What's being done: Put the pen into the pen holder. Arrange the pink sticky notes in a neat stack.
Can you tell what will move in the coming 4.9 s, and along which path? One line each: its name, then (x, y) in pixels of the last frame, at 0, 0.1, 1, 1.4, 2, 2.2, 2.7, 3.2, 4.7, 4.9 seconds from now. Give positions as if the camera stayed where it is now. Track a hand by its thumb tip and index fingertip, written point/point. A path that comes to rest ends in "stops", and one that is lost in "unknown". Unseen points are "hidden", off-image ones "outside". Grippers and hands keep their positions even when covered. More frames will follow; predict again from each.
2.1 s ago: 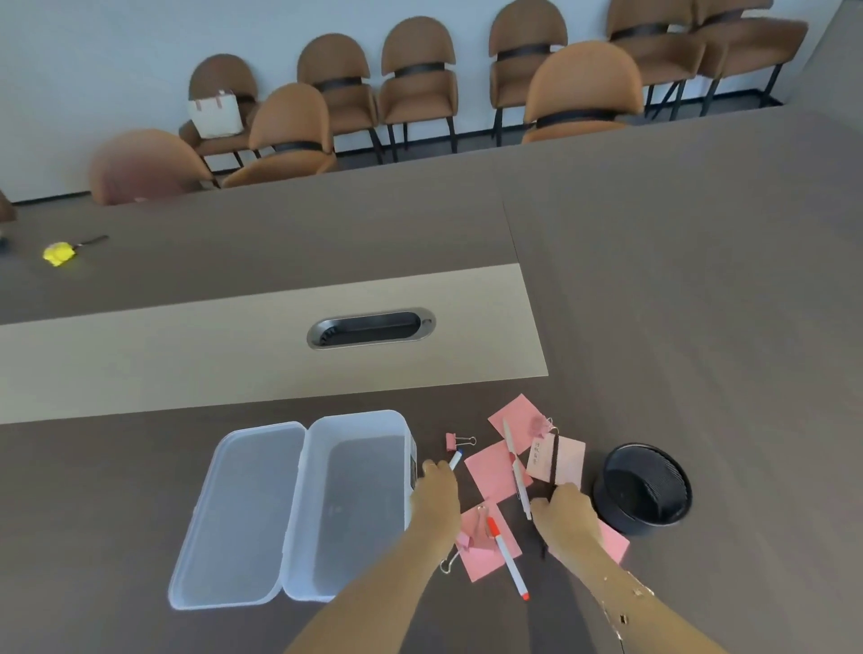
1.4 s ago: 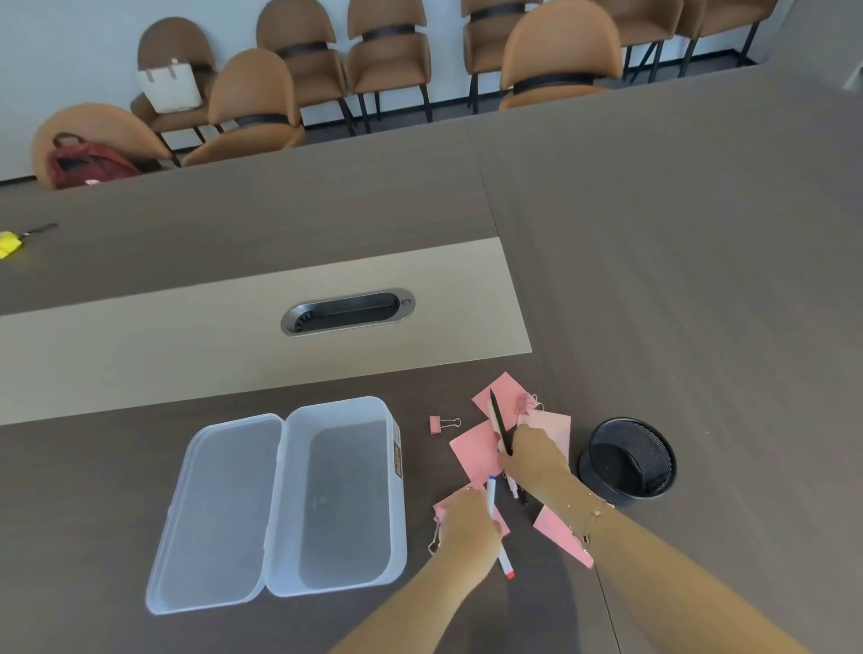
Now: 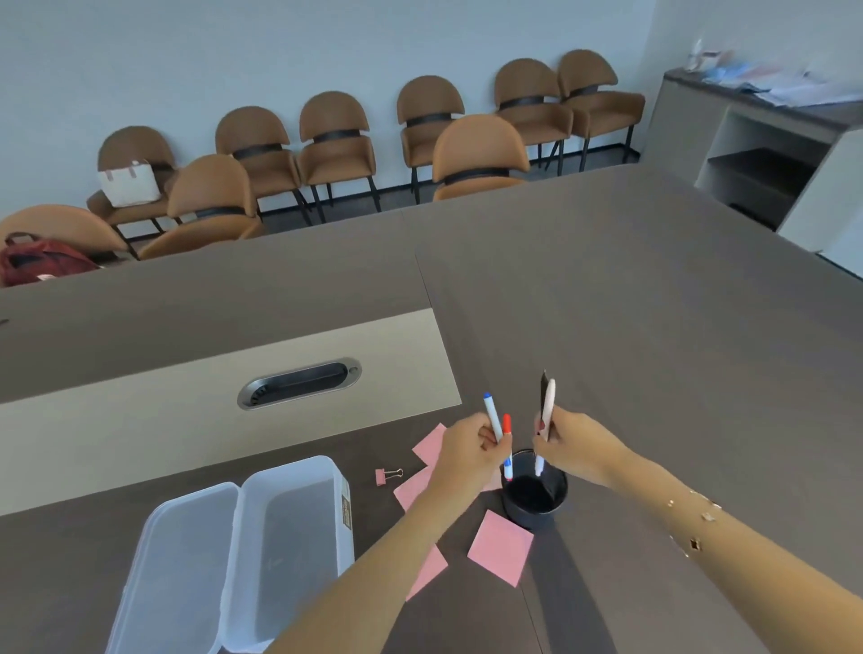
white marker with blue cap: (495, 422) (519, 433) (524, 479) stops
white marker with red cap: (507, 445) (530, 455) (529, 492) stops
black pen: (543, 405) (550, 436) (537, 452) stops
white pen: (546, 423) (554, 452) (545, 478) stops
pink sticky notes: (458, 510) (458, 510) (458, 510) (441, 505) (437, 488) (438, 491) (439, 484) (437, 502) (418, 486) (416, 497)
pink binder clip: (401, 539) (401, 539) (401, 539) (401, 539) (396, 508) (398, 508) (411, 505) (406, 548) stops
left hand: (513, 431)/(503, 439) (538, 441)/(526, 452) (413, 573)/(415, 544) (409, 573)/(410, 523) (402, 562)/(399, 549) (392, 533)/(396, 510) (413, 484)/(406, 477) (424, 509)/(409, 489) (393, 484)/(395, 476) (384, 500)/(386, 491)
right hand: (539, 437)/(545, 441) (549, 465)/(555, 468) (470, 562)/(468, 532) (489, 559)/(482, 514) (487, 537)/(481, 483) (478, 554)/(483, 498) (486, 537)/(478, 502) (435, 479)/(426, 449) (440, 499)/(427, 455) (444, 502)/(432, 468)

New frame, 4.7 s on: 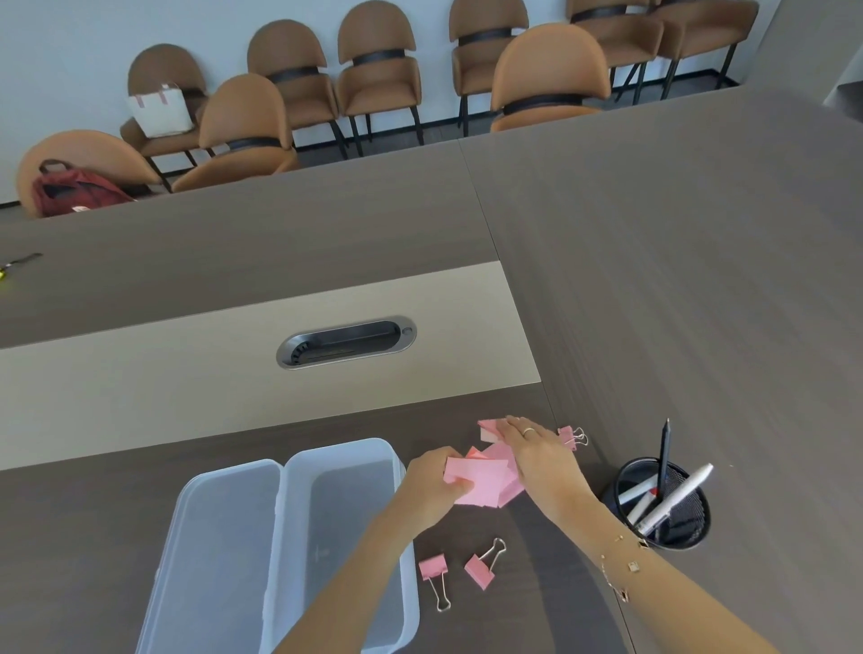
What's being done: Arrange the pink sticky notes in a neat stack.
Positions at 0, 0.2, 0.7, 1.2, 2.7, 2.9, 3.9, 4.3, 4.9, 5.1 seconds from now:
pink sticky notes: (487, 475) (483, 487) (472, 470) (477, 481) (509, 481) (512, 488) (512, 481) stops
left hand: (466, 480)/(468, 471) (456, 501)/(458, 489) (441, 476)/(439, 468) (445, 481)/(451, 472) (499, 485)/(494, 461) (500, 494)/(495, 472) (492, 484)/(491, 468) (485, 478)/(486, 463) (493, 485)/(467, 443) (496, 492)/(475, 456)
right hand: (520, 499)/(504, 445) (523, 502)/(508, 458) (498, 504)/(505, 461) (539, 513)/(521, 464) (530, 495)/(527, 471) (535, 498)/(531, 462) (587, 558)/(555, 498) (537, 501)/(536, 451) (529, 482)/(527, 465) (532, 484)/(529, 468)

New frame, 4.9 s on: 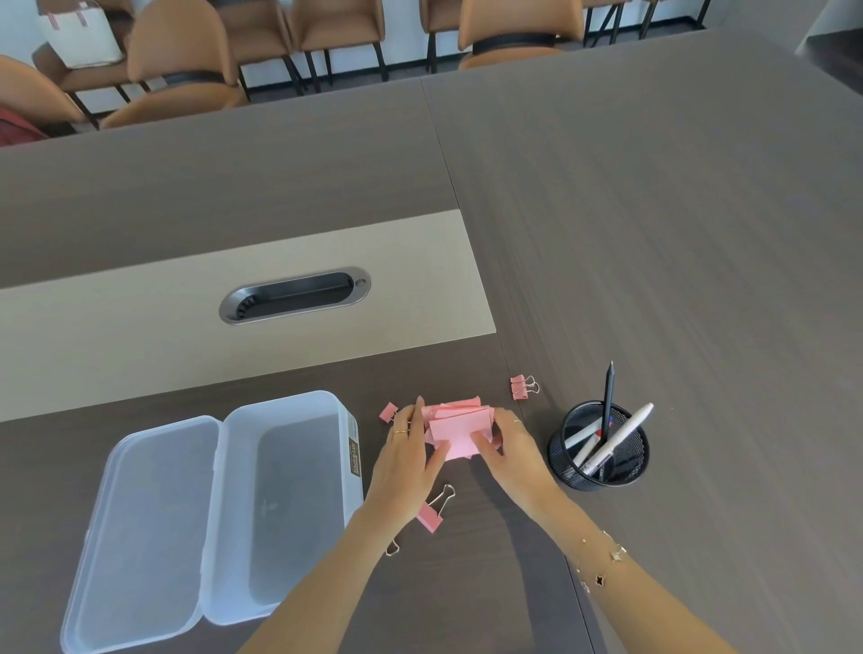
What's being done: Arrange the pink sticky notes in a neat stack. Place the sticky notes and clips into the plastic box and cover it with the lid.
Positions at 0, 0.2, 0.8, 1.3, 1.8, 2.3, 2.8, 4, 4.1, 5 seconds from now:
pink sticky notes: (458, 427) (457, 429) (456, 430) (459, 421) (402, 379) (267, 439) (276, 452) (287, 448) stops
pink binder clip: (522, 387) (522, 387) (522, 387) (522, 387) (522, 387) (522, 387) (522, 387) (480, 441) (466, 450) hidden
left hand: (444, 435)/(418, 396) (446, 442)/(427, 408) (441, 430)/(439, 409) (449, 431)/(446, 416) (385, 385)/(381, 378) (265, 455)/(250, 473) (275, 457)/(280, 449) (395, 495)/(399, 477) (387, 440)/(403, 449) (398, 421)/(398, 413)
right hand: (479, 431)/(478, 415) (482, 433)/(480, 418) (482, 432)/(476, 423) (477, 431)/(479, 399) (437, 384)/(432, 373) (298, 443)/(297, 466) (315, 443)/(311, 424) (487, 434)/(483, 417) (472, 450)/(474, 441) (420, 535)/(425, 501)

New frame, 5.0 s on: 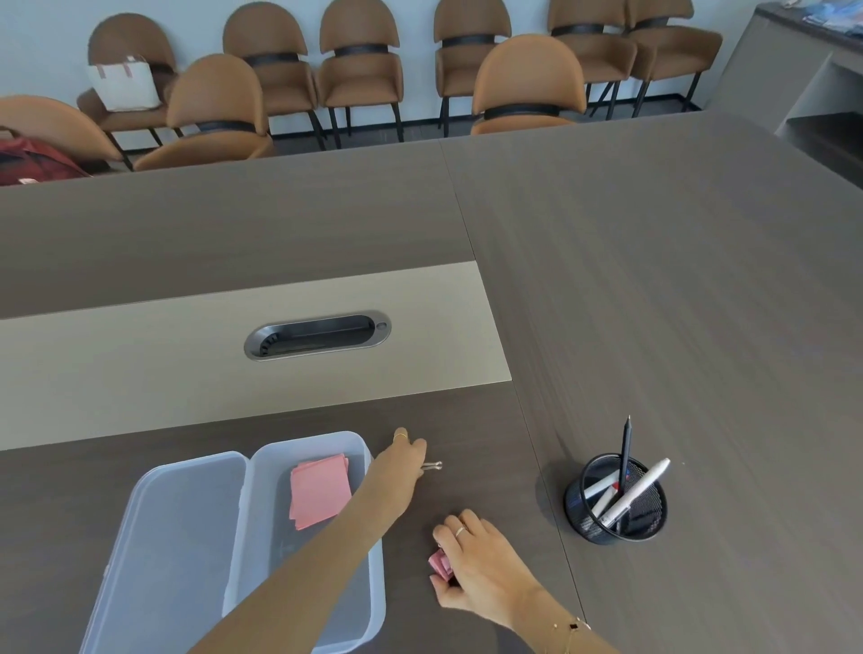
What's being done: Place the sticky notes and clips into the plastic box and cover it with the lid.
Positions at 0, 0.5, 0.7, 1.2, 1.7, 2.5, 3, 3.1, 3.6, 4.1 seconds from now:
small pink binder clip: (426, 465) (281, 556) (278, 622) outside outside outside hidden hidden hidden hidden
pink binder clip: hidden (230, 611) outside outside outside outside hidden hidden hidden hidden
pink binder clip: (441, 564) (429, 551) (325, 552) (261, 629) (236, 647) (236, 647) hidden hidden hidden hidden
translucent plastic box with hinged lid: (276, 542) (276, 542) (276, 542) (276, 542) (276, 542) (302, 521) (326, 511) (326, 510) (326, 510) (320, 518)
left hand: (416, 465)/(416, 457) (306, 553)/(297, 557) (317, 602)/(308, 607) (247, 570)/(265, 575) (208, 541)/(118, 501) (217, 435)/(251, 442) (327, 534)/(274, 474) (327, 534)/(271, 471) (331, 533)/(270, 464) (309, 522)/(265, 464)
right hand: (437, 585)/(442, 549) (404, 561)/(437, 541) (334, 547)/(367, 525) (327, 652)/(345, 594) (359, 540)/(389, 483) (375, 484)/(360, 511) (376, 492)/(374, 495) (379, 493)/(378, 494) (381, 493)/(378, 494) (383, 484)/(385, 502)

